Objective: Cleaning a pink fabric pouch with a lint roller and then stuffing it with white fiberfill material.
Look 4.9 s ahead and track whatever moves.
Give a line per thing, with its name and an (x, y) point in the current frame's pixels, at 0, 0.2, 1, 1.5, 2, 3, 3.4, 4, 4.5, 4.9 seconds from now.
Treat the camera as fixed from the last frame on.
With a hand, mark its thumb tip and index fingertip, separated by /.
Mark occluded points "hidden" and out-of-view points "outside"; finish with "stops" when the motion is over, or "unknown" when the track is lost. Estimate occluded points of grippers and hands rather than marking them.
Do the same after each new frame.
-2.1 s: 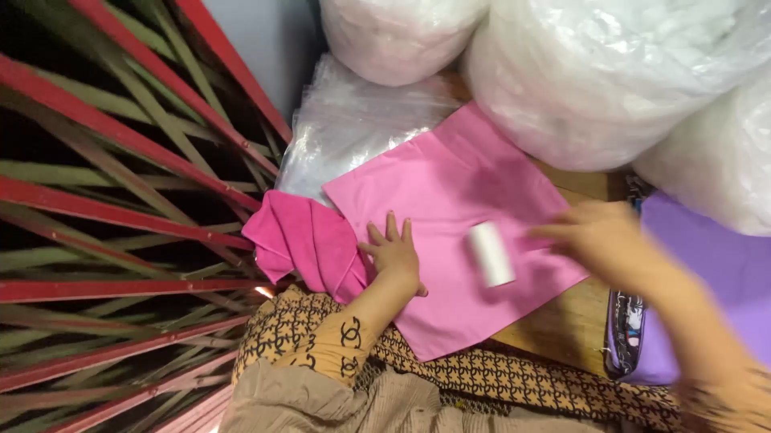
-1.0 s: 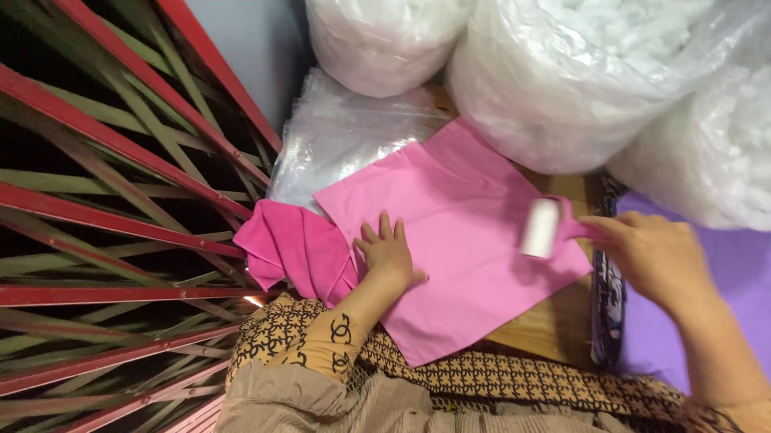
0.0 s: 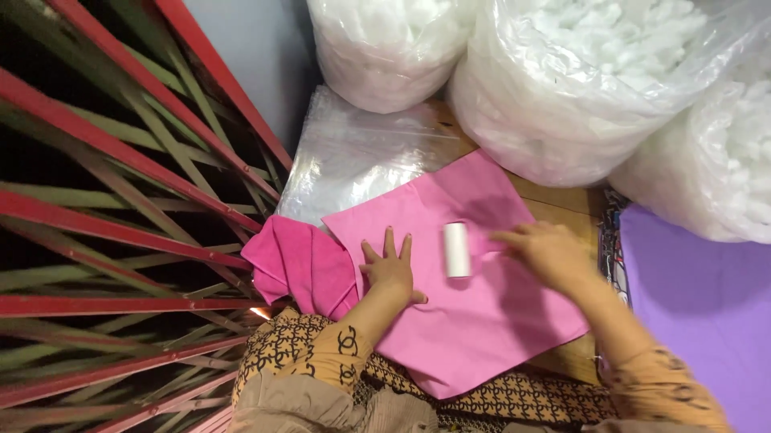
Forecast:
light pink fabric pouch: (464, 279) (461, 268) (474, 291) (477, 282) (479, 281) (474, 285) (475, 287) (480, 285) (473, 281) (472, 278)
pink-handled lint roller: (473, 247) (578, 243) (500, 251) (543, 230) (562, 227) (472, 203) (482, 195) (486, 191) (573, 257) (514, 261)
left hand: (423, 297)/(406, 236) (420, 304)/(406, 233) (419, 290)/(392, 239) (416, 296)/(391, 237) (413, 295)/(393, 237) (425, 281)/(414, 229) (427, 290)/(411, 242) (428, 290)/(411, 241) (430, 280)/(412, 224) (407, 286)/(406, 218)
right hand: (506, 251)/(494, 238) (609, 251)/(605, 232) (530, 269)/(515, 249) (583, 238)/(567, 218) (599, 232)/(595, 219) (493, 214)/(500, 201) (507, 209)/(505, 193) (514, 206)/(514, 189) (612, 279)/(614, 256) (551, 274)/(541, 252)

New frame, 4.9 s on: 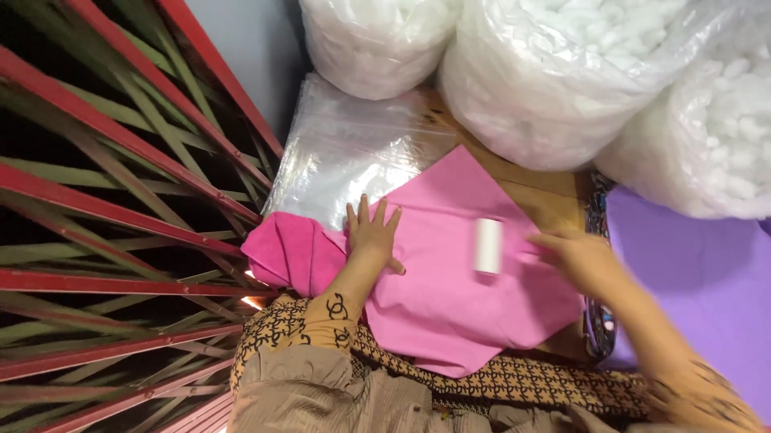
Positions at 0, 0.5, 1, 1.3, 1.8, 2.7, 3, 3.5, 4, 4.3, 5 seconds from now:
light pink fabric pouch: (464, 265) (452, 244) (443, 230) (439, 237) (439, 222) (441, 220) (448, 233) (446, 235) (440, 231) (425, 226) (428, 199)
pink-handled lint roller: (504, 247) (486, 274) (466, 276) (582, 261) (590, 255) (439, 238) (592, 229) (558, 266) (563, 263) (582, 265) (492, 276)
left hand: (399, 275)/(397, 208) (439, 299)/(422, 233) (416, 274)/(412, 215) (412, 292)/(407, 221) (414, 304)/(411, 226) (404, 295)/(391, 227) (407, 298)/(395, 223) (455, 252)/(437, 211) (482, 276)/(492, 247) (482, 255)/(489, 224) (405, 202)/(400, 188)
right hand: (540, 259)/(530, 237) (526, 274)/(505, 265) (500, 275)/(484, 264) (618, 268)/(604, 256) (633, 263)/(612, 246) (470, 237)/(458, 228) (623, 239)/(615, 225) (597, 294)/(595, 272) (590, 287)/(589, 268) (617, 296)/(613, 272) (522, 297)/(515, 279)

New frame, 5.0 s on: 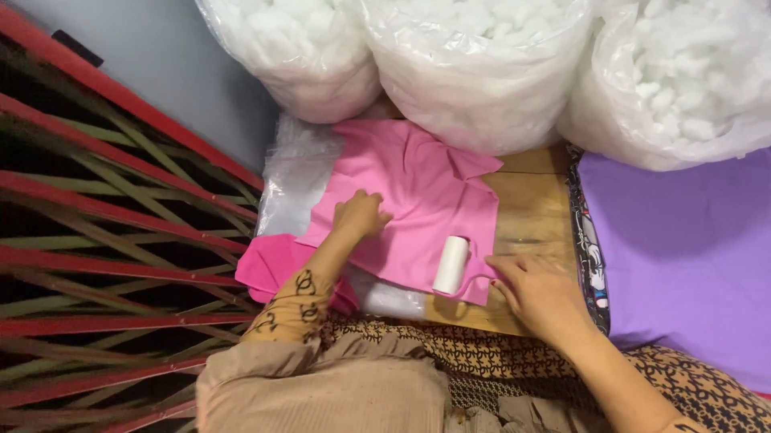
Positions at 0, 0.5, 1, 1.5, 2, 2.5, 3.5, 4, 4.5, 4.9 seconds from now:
light pink fabric pouch: (410, 204) (400, 184) (422, 224) (429, 200) (362, 209) (439, 242) (416, 224) (424, 226) (414, 226) (424, 224)
pink-handled lint roller: (465, 267) (498, 229) (529, 226) (765, 15) (657, 35) (572, 173) (444, 234) (544, 285) (494, 222) (548, 205)
left hand: (387, 214)/(382, 201) (364, 225)/(362, 227) (425, 270)/(418, 271) (234, 174)/(232, 174) (208, 333)/(221, 313) (391, 299)/(382, 291) (375, 275)/(362, 211) (395, 258)/(368, 208) (394, 236)/(382, 211) (474, 261)/(466, 232)
right hand: (497, 281)/(490, 265) (560, 252)/(549, 251) (499, 270)/(505, 235) (630, 108)/(667, 100) (594, 159)/(604, 138) (595, 229)/(617, 210) (472, 241)/(477, 226) (567, 288)/(601, 304) (517, 232)/(528, 216) (589, 237)/(602, 211)

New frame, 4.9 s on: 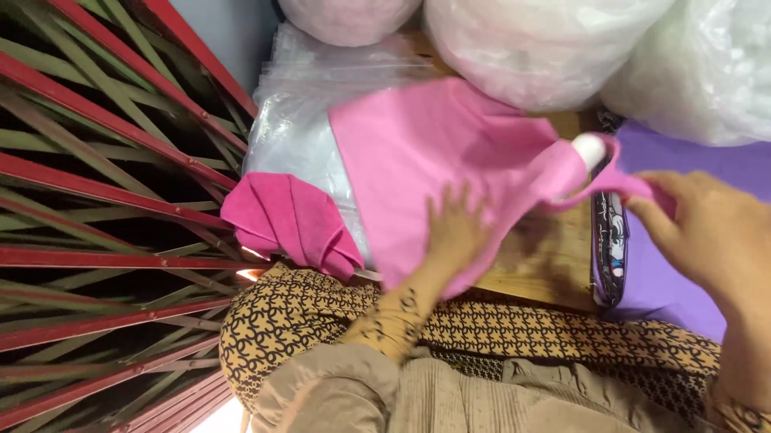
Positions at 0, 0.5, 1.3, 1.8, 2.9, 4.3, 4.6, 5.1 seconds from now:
light pink fabric pouch: (443, 174) (498, 187) (477, 166) (488, 174) (479, 152) (447, 167) (440, 183) (442, 189)
pink-handled lint roller: (593, 168) (721, 175) (496, 207) (553, 269) (441, 209) (552, 221) (497, 188) (547, 189)
left hand: (491, 219)/(485, 189) (439, 160)/(427, 133) (392, 121)/(389, 104) (389, 133)/(384, 124) (452, 163)/(458, 135) (412, 205)/(395, 166) (396, 221)/(387, 180) (405, 190)/(388, 155)
right hand: (633, 204)/(646, 181) (655, 207)/(665, 186) (522, 223)/(536, 215) (574, 275)/(579, 257) (463, 226)/(472, 207) (573, 235)/(587, 227) (525, 205)/(532, 180) (579, 207)/(577, 178)

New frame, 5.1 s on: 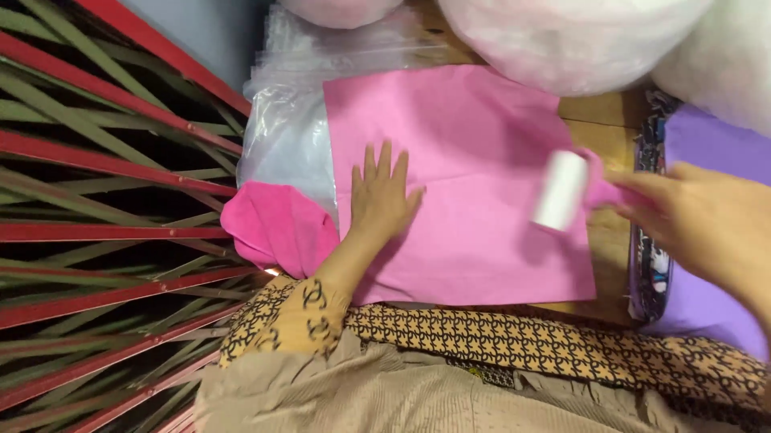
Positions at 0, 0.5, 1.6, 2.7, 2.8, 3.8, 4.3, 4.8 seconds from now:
light pink fabric pouch: (458, 190) (470, 185) (461, 190) (480, 222) (482, 217) (462, 193) (468, 196) (492, 228)
pink-handled lint roller: (578, 191) (590, 174) (683, 182) (374, 22) (406, 37) (675, 169) (666, 129) outside
left hand: (418, 194)/(397, 156) (403, 173)/(380, 141) (536, 238)/(527, 190) (373, 148)/(368, 115) (375, 142)/(365, 111) (412, 122)/(389, 104) (400, 101)/(397, 82) (457, 180)/(471, 167)
right hand: (617, 212)/(614, 178) (628, 192)/(633, 166) (689, 202)/(694, 177) (444, 108)/(442, 86) (468, 115)/(462, 95) (661, 229)/(659, 211) (592, 209)/(616, 180) (525, 175)/(530, 117)

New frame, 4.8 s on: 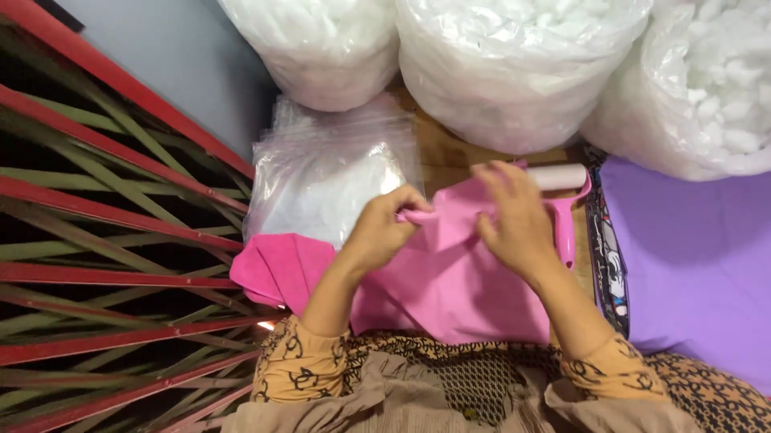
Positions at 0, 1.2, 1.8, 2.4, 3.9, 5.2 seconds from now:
light pink fabric pouch: (455, 267) (480, 191) (457, 183) (424, 186) (481, 195) (477, 201)
pink-handled lint roller: (560, 195) (560, 195) (560, 195) (553, 194) (560, 170) (560, 170)
left hand: (420, 229)/(428, 218) (336, 186)/(339, 184) (448, 204)/(463, 185) (450, 189)/(457, 185) (405, 199)/(415, 187) (512, 241)/(496, 206)
right hand: (483, 220)/(477, 174) (626, 195)/(627, 186) (530, 207)/(531, 195) (548, 236)/(559, 231) (657, 186)/(662, 174) (565, 261)/(566, 229)

